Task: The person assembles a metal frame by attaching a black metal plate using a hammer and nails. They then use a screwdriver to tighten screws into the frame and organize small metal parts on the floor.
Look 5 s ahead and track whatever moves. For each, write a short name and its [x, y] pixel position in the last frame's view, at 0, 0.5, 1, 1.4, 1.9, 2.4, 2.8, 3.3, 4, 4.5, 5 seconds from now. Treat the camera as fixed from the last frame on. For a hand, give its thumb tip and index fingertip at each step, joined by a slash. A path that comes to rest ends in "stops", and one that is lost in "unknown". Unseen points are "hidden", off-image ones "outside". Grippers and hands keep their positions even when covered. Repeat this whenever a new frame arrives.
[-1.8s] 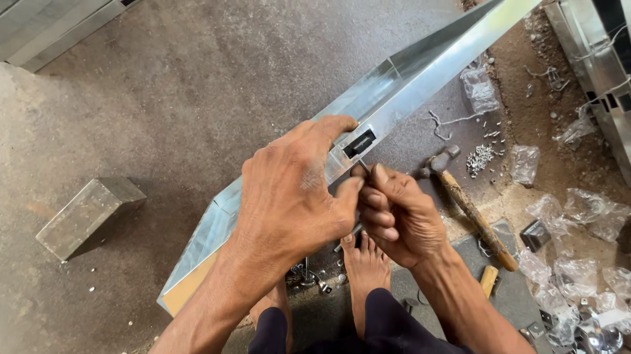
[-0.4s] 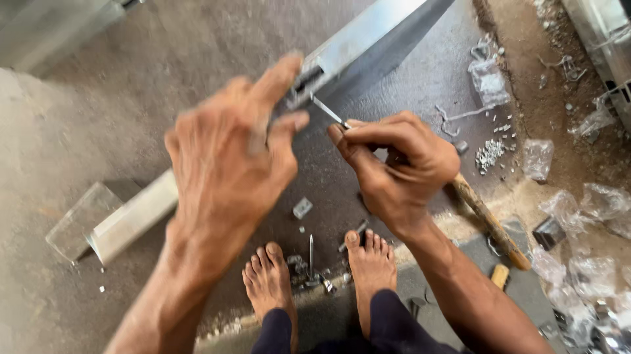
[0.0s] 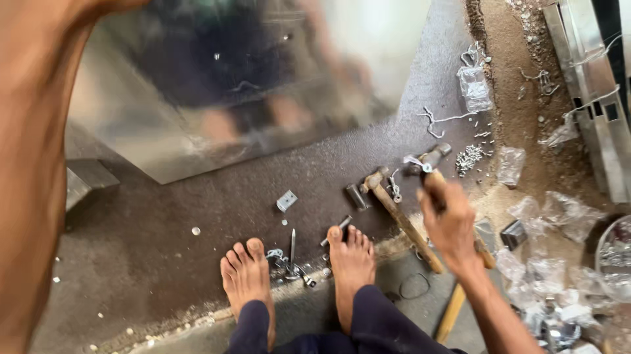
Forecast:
shiny sheet-metal panel with black lock: [242, 69] [234, 115] [212, 98] [212, 98] [212, 98] [212, 98] [212, 98] [230, 102] outside outside outside
small wooden-handled hammer: [399, 216] [412, 188] [298, 79] [288, 63] [285, 62] [277, 55] [277, 52] [374, 172] [444, 233] stops
left hand: [260, 71]/[257, 9] [244, 111]/[230, 38] [245, 113]/[222, 40] [249, 107]/[227, 35] [251, 103]/[231, 32] [245, 99]/[224, 29] [240, 96]/[220, 27] [244, 100]/[219, 45] [346, 69]/[335, 45] [344, 72]/[336, 41] [350, 63]/[336, 34]
right hand: [416, 199]/[426, 185] [409, 227]/[411, 211] [321, 111]/[322, 104] [311, 103]/[312, 88] [310, 95]/[311, 85] [310, 95]/[310, 85] [312, 94]/[313, 88] [391, 202]/[396, 190] [447, 182]/[449, 177] [437, 180]/[441, 177] [476, 179]/[484, 174]

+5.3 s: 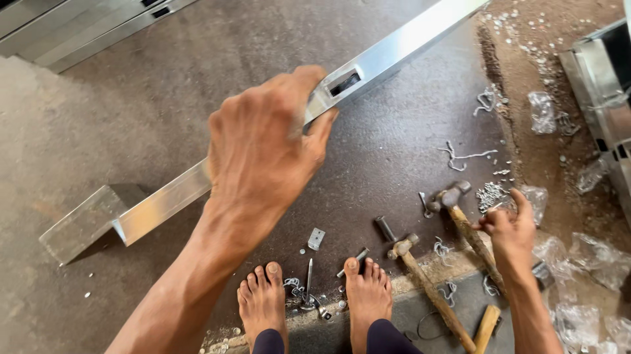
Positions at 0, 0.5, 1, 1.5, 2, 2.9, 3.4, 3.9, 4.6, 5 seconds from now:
shiny sheet-metal panel with black lock: [301, 113] [329, 149] [303, 114] [283, 114] [291, 121] [303, 132] [329, 129] [328, 138] [222, 173] [255, 158]
small metal key with ring end: [424, 204] [370, 108] [357, 89] [350, 100] [357, 117] [360, 127] [363, 132] [364, 124] [388, 212] [388, 212]
small wooden-handled hammer: [432, 293] [432, 293] [432, 293] hidden hidden hidden hidden hidden [400, 288] [417, 256]
left hand: [328, 115]/[316, 86] [319, 84]/[313, 46] [318, 94]/[313, 55] [322, 105]/[318, 63] [328, 123]/[325, 72] [330, 129]/[327, 84] [343, 120]/[349, 71] [343, 116]/[355, 74] [202, 105]/[200, 79] [231, 137]/[215, 91]
right hand: [489, 206]/[503, 186] [388, 124]/[397, 102] [360, 107]/[366, 96] [361, 109]/[350, 119] [366, 117]/[349, 132] [366, 131]/[341, 137] [371, 150]/[356, 158] [367, 143]/[359, 149] [395, 294]/[413, 277] [404, 264]/[412, 247]

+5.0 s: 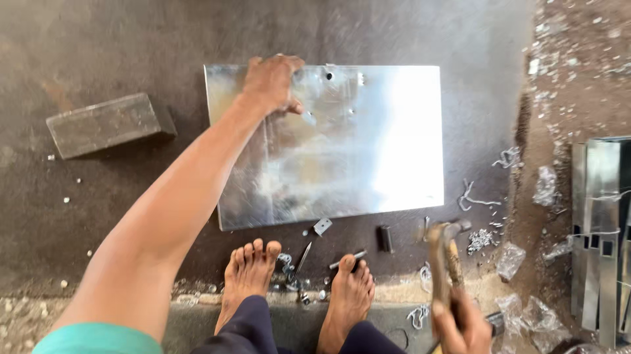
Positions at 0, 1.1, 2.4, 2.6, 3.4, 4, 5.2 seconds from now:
shiny sheet-metal panel with black lock: [327, 143] [326, 134] [326, 134] [326, 134] [360, 143] [456, 157] [469, 138]
small metal key with ring end: [426, 228] [426, 228] [426, 228] [426, 228] [426, 228] hidden [506, 160]
small wooden-handled hammer: [441, 280] [375, 103] [392, 95] [381, 110] [457, 294] [459, 335] [459, 335]
left hand: [297, 112]/[296, 61] [315, 79]/[298, 58] [304, 80]/[300, 63] [304, 80]/[300, 61] [356, 99]/[320, 87] [469, 179]/[458, 146] [492, 148]/[511, 104]
right hand: [433, 285]/[441, 271] [387, 144]/[386, 133] [388, 137]/[385, 130] [393, 145]/[388, 143] [463, 321]/[474, 306] [439, 229]/[444, 228] [510, 180]/[511, 160]

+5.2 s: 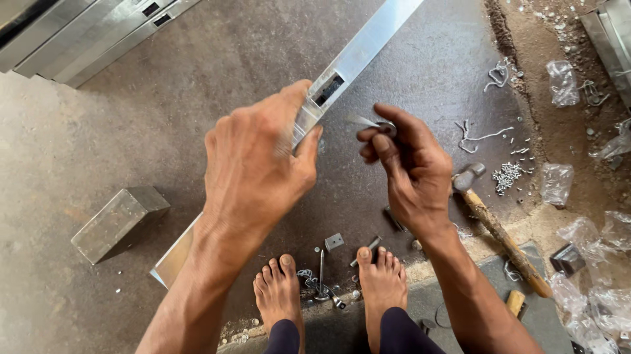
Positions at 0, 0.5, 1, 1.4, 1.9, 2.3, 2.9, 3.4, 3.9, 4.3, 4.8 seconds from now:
shiny sheet-metal panel with black lock: [291, 133] [284, 118] [284, 122] [291, 131] [293, 138] [243, 157] [255, 175] stops
small metal key with ring end: [373, 124] [341, 102] [336, 103] [342, 112] [336, 123] [352, 190] [502, 243] [511, 224] [505, 242] [503, 238] [501, 224]
small metal latch hardware: [334, 298] [334, 298] [334, 298] [334, 298] [334, 298] [334, 298] [334, 298] [334, 298] [354, 295] [303, 258] [293, 268]
left hand: [314, 132]/[305, 86] [308, 116]/[301, 73] [304, 119]/[302, 83] [307, 124]/[305, 92] [305, 134]/[304, 99] [265, 150]/[254, 132] [340, 278]/[339, 264] [335, 310]/[346, 294] [351, 282]/[349, 273] [321, 264]/[304, 259] [297, 269]/[300, 258]
right hand: [382, 143]/[381, 120] [355, 118]/[357, 103] [348, 117]/[349, 102] [349, 116]/[337, 134] [342, 121]/[332, 140] [371, 204]/[368, 200] [498, 238]/[497, 236] [513, 231]/[514, 223] [506, 243]/[502, 231] [513, 245]/[508, 234] [507, 226]/[514, 224]

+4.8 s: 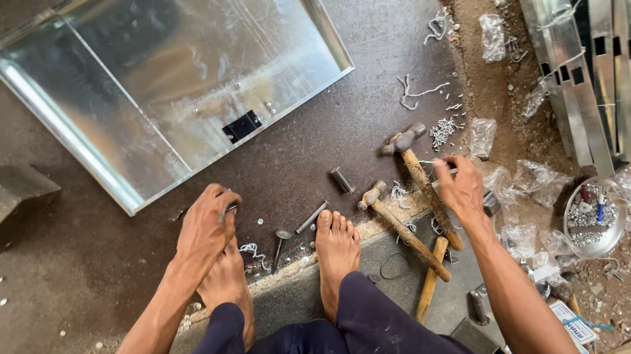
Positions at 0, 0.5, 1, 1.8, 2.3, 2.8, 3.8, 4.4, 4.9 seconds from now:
shiny sheet-metal panel with black lock: [177, 84] [177, 84] [177, 84] [214, 75] hidden hidden hidden hidden hidden
small metal key with ring end: [434, 163] [437, 163] [392, 125] hidden hidden hidden hidden hidden hidden
small metal latch hardware: [230, 206] [204, 144] [104, 92] [104, 92] [104, 92] hidden hidden hidden hidden
long white string: [414, 94] [414, 94] [414, 94] [414, 94] [414, 94] [414, 94] [414, 94] [414, 94] [391, 83]
short white string: [399, 194] [399, 194] [399, 194] hidden hidden hidden hidden [400, 195] [389, 213]
left hand: [236, 211]/[239, 199] [221, 159]/[209, 130] [146, 166]/[117, 139] outside/[9, 116] unknown
right hand: [439, 164]/[445, 163] [434, 164]/[438, 165] [388, 129]/[398, 135] [394, 136]/[374, 124] unknown

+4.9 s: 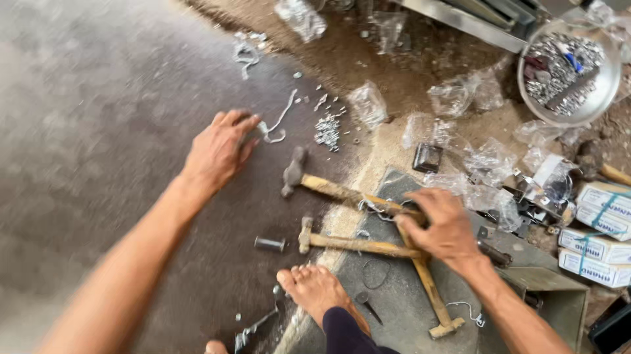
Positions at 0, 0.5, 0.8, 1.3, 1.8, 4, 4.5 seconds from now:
long white string: [276, 126] [265, 121] [261, 133] [254, 153] [247, 172] [209, 186] [221, 190]
short white string: [375, 207] [378, 165] [363, 164] hidden hidden hidden hidden
clear plastic bag: [300, 18] [300, 18] [300, 18] [300, 18] [346, 31] [224, 214] [225, 224]
left hand: [248, 143]/[250, 126] [283, 149]/[293, 138] [351, 223]/[357, 214] [318, 216]/[323, 204] [223, 170]/[222, 163] [164, 169]/[186, 193] [189, 176]/[193, 173]
right hand: [400, 215]/[407, 198] [394, 202]/[390, 189] [378, 173]/[373, 158] [239, 53]/[245, 54] [338, 34]/[334, 32] unknown

